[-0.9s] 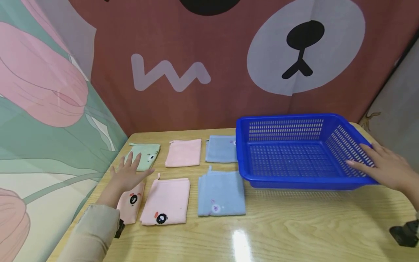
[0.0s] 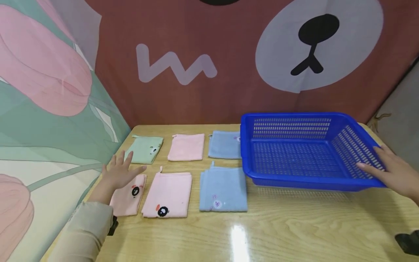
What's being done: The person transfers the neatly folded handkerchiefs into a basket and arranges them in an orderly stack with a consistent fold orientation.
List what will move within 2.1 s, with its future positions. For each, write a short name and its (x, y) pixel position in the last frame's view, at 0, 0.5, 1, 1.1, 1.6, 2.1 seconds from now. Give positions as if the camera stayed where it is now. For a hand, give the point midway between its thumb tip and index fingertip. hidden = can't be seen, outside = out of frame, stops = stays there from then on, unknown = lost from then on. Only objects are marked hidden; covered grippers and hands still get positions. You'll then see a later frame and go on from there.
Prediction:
left hand: (139, 159) (134, 163) (131, 166) (131, 167) (129, 171) (129, 173)

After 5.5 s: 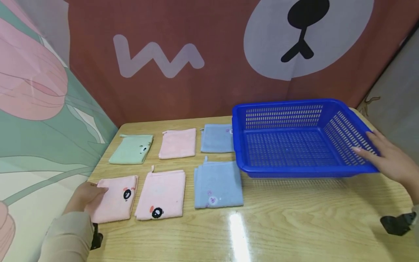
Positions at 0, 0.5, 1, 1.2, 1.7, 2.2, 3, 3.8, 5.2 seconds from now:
pink folded handkerchief with bear patch: hidden (114, 199) (113, 199) (113, 198) (113, 196) (113, 192) (111, 184) (112, 177) (123, 163)

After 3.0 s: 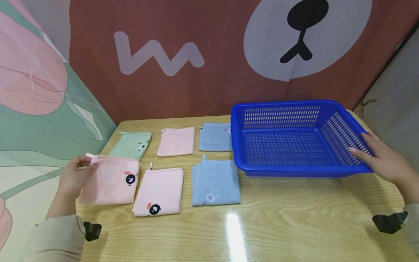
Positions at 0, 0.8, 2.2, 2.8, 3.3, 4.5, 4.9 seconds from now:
pink folded handkerchief with bear patch: (109, 180) (111, 174) (122, 160) (135, 152) (142, 151) (161, 153) (166, 153)
left hand: (95, 163) (93, 159) (99, 148) (111, 140) (120, 138) (139, 138) (143, 138)

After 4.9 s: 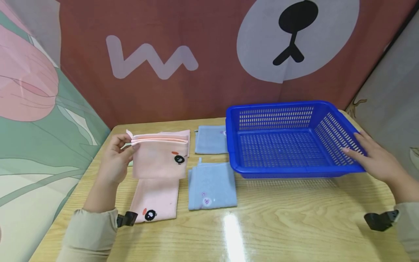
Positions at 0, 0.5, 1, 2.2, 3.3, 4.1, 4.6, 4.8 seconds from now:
pink folded handkerchief with bear patch: (160, 157) (164, 156) (169, 154) (175, 149) (187, 142) (195, 138) (199, 137) (202, 137)
left hand: (137, 143) (141, 142) (146, 140) (150, 134) (160, 128) (168, 124) (171, 123) (173, 122)

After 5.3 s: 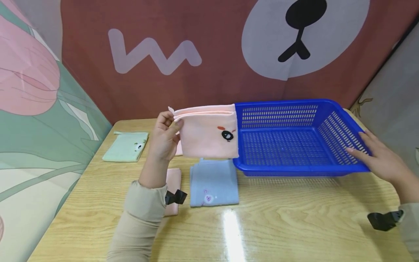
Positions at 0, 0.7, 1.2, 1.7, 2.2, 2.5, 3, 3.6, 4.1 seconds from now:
pink folded handkerchief with bear patch: (208, 132) (218, 131) (224, 130) (229, 128) (234, 129) (238, 130) (244, 130) (252, 130) hidden
left hand: (180, 117) (189, 116) (195, 115) (200, 114) (206, 114) (211, 115) (217, 115) (225, 114) unknown

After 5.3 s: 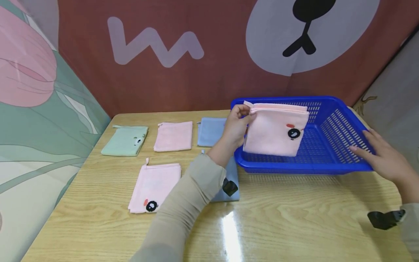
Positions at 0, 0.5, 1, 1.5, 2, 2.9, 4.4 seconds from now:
pink folded handkerchief with bear patch: (275, 131) (276, 137) (276, 141) (274, 142) (269, 146) (266, 147) (265, 148)
left hand: (256, 112) (264, 119) (267, 125) (267, 127) (266, 130) (261, 121) (230, 125)

